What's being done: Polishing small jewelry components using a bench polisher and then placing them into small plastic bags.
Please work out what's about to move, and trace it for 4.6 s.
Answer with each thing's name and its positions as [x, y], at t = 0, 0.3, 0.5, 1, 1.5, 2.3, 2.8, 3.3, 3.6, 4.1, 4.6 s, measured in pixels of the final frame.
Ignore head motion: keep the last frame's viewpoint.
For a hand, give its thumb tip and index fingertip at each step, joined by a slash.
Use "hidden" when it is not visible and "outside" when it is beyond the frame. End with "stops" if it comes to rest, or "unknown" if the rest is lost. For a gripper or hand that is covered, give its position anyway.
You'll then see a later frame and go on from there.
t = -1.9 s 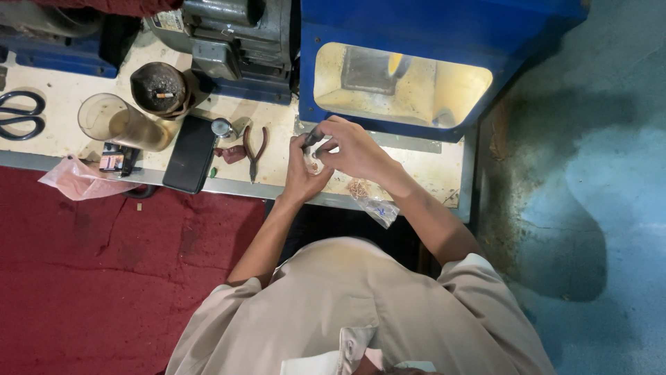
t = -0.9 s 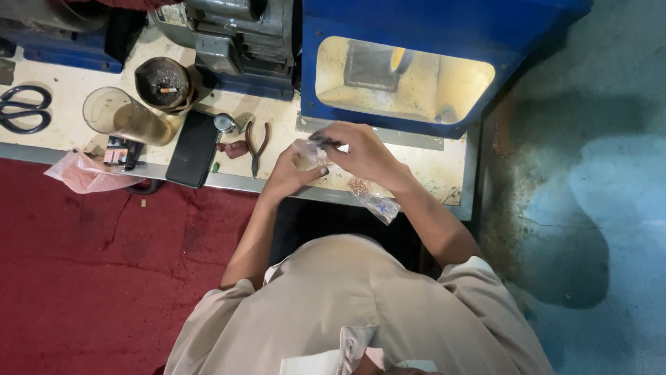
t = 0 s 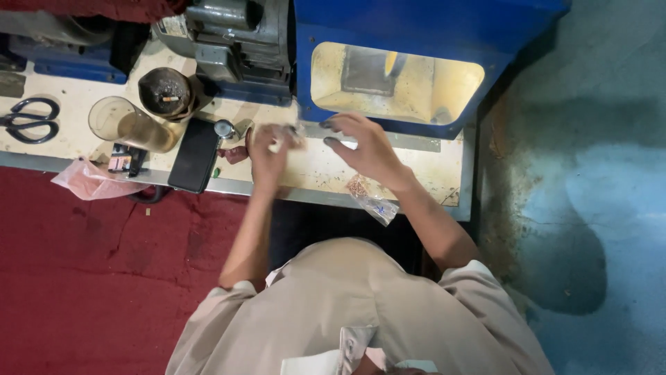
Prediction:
clear plastic bag of copper jewelry pieces: [291, 133] [255, 87] [252, 93] [251, 103] stops
clear plastic bag with blue mark: [374, 202] [374, 202] [374, 202] [374, 202] [374, 202] [373, 204] [355, 162] [364, 151] [359, 145] [357, 151] [342, 150]
bunch of small copper rings: [357, 187] [357, 187] [357, 187] [357, 187] [357, 187] [362, 188] [342, 160] [346, 155] [351, 143] [357, 151] [346, 153]
left hand: [287, 134]/[285, 129] [258, 97]/[253, 91] [256, 106]/[239, 91] [220, 165]/[183, 135] [265, 164]/[256, 132] [364, 204]/[374, 172] [348, 177]/[344, 148] [352, 143]/[348, 151] [348, 146]/[343, 137] [342, 150]/[347, 148] [329, 135]/[331, 132]
right hand: [328, 139]/[324, 131] [355, 127]/[350, 121] [372, 118]/[372, 113] [437, 37]/[446, 17] [465, 17]/outside [412, 180]/[417, 158] [375, 161]/[372, 155] [379, 152]/[384, 136] [364, 161]/[371, 141] [368, 155]/[371, 141] [367, 153]/[372, 144]

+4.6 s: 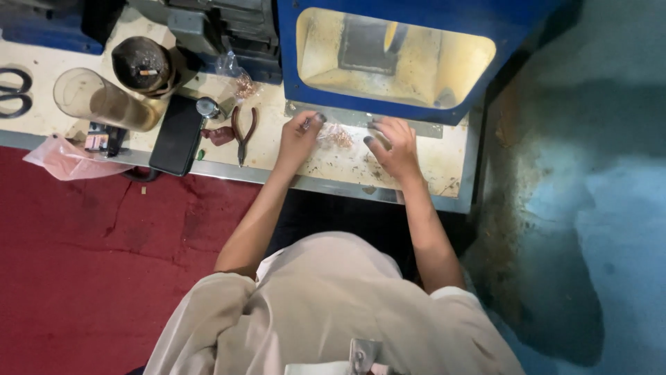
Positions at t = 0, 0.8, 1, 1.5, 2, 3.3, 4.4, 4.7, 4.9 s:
clear plastic bag with blue mark: [336, 133] [337, 125] [336, 141] [323, 140] [318, 137] [298, 121] [295, 134] [302, 139] [303, 140]
bunch of small copper rings: [339, 138] [347, 127] [346, 143] [337, 145] [332, 145] [325, 130] [341, 138] stops
left hand: [321, 117]/[324, 113] [327, 121]/[314, 93] [332, 140]/[320, 114] [315, 137]/[307, 113] [291, 124]/[296, 107] [267, 114]/[271, 106] [271, 132]/[258, 121] [320, 163]/[284, 111] [313, 156]/[303, 120]
right hand: [363, 137]/[369, 127] [379, 93]/[379, 93] [381, 111]/[380, 102] [370, 113]/[373, 102] [371, 115]/[371, 111] [338, 143]/[338, 134] [356, 140]/[354, 144] [350, 133]/[351, 140] [348, 134]/[349, 138]

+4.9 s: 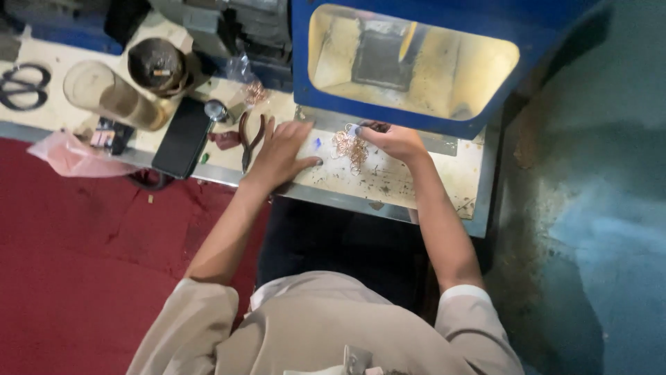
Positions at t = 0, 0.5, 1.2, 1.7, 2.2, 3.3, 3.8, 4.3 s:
clear plastic bag with blue mark: [311, 145] [329, 142] [339, 146] [347, 147] [295, 133] [246, 102] [261, 104] [259, 103]
left hand: [320, 163]/[313, 124] [340, 158]/[327, 121] [348, 151]/[333, 114] [336, 174]/[335, 133] [274, 145]/[279, 137] [250, 104]/[232, 88] [236, 101]/[228, 83] [238, 107]/[227, 92]
right hand: [360, 137]/[360, 142] [355, 132]/[358, 126] [355, 126]/[342, 121] [359, 133]/[364, 126] [379, 111]/[378, 123] [358, 120]/[365, 126] [356, 116]/[365, 122] [286, 115]/[289, 105]

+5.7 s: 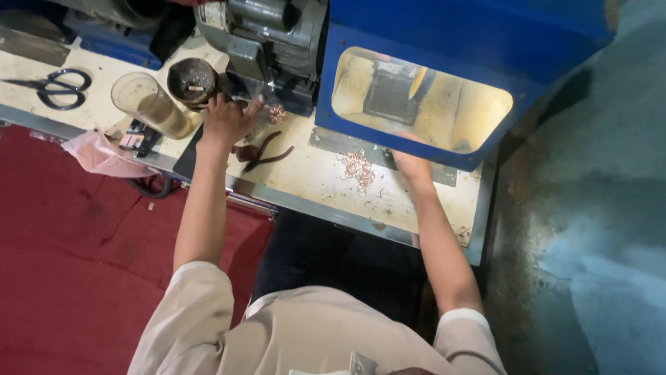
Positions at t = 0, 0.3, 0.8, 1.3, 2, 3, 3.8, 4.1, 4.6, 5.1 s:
bunch of small copper rings: [358, 170] [358, 170] [358, 170] [379, 168] [368, 168] stops
single shiny metal ring: hidden hidden hidden hidden hidden [340, 158] [381, 89] [379, 95] [388, 97] [392, 100]
left hand: [262, 98]/[241, 110] [252, 101]/[241, 96] [363, 193]/[347, 142] [385, 178]/[393, 168] [348, 160]/[350, 156] [346, 160]/[345, 162] [384, 91]/[386, 86] [382, 93]/[382, 89] [390, 95]/[388, 87] [392, 97]/[390, 90]
right hand: [383, 143]/[386, 147] [397, 126]/[394, 129] [407, 117]/[410, 118] [406, 114]/[405, 118] [410, 112]/[413, 114] [414, 113]/[413, 114] [438, 105]/[435, 107] [398, 110]/[410, 93] [398, 104]/[410, 101] [418, 107]/[444, 90]

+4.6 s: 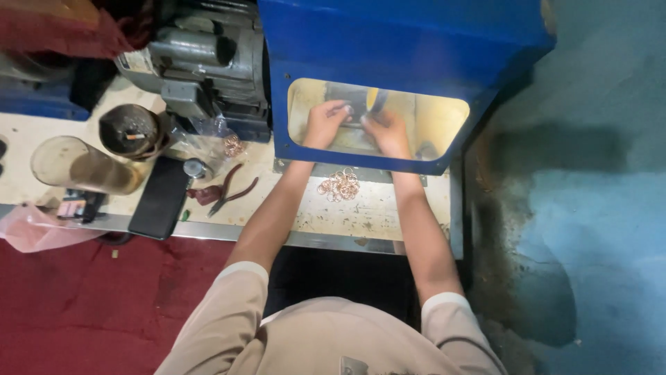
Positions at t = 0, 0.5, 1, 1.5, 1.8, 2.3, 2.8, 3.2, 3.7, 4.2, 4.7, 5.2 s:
clear plastic bag of copper jewelry pieces: [228, 138] [228, 138] [228, 138] [228, 138] [228, 138] [228, 138] [228, 138] [228, 138] [235, 144] [165, 203] [155, 210] [153, 207]
single shiny metal ring: [349, 110] [353, 113] [365, 118] [366, 114] [367, 115] [370, 117] [369, 116] [366, 118] stops
left hand: [350, 108]/[346, 100] [352, 110]/[349, 103] [366, 116]/[367, 110] [368, 114]/[368, 109] [370, 115]/[370, 110] [373, 114]/[372, 110] [367, 113]/[367, 111] [261, 156]/[251, 158] [252, 146]/[241, 140] [144, 205]/[126, 201] [135, 198]/[130, 177] [137, 189]/[137, 172]
right hand: [360, 117]/[371, 111] [380, 117]/[402, 97] [364, 122]/[366, 118] [371, 116]/[373, 120] [370, 118]/[370, 119] [375, 116]/[375, 121] [374, 118]/[374, 118] [368, 118]/[369, 120] stops

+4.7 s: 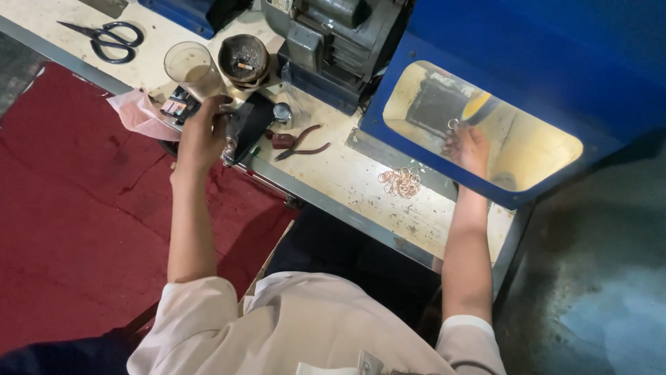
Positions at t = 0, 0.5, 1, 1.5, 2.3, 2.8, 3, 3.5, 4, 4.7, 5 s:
left hand: [226, 117]/[230, 97] [230, 110]/[236, 95] [329, 168]/[335, 159] [452, 121]/[456, 117] [455, 119]/[457, 116] [456, 120]/[457, 117] [455, 126]/[458, 125] [456, 123]/[460, 118] stops

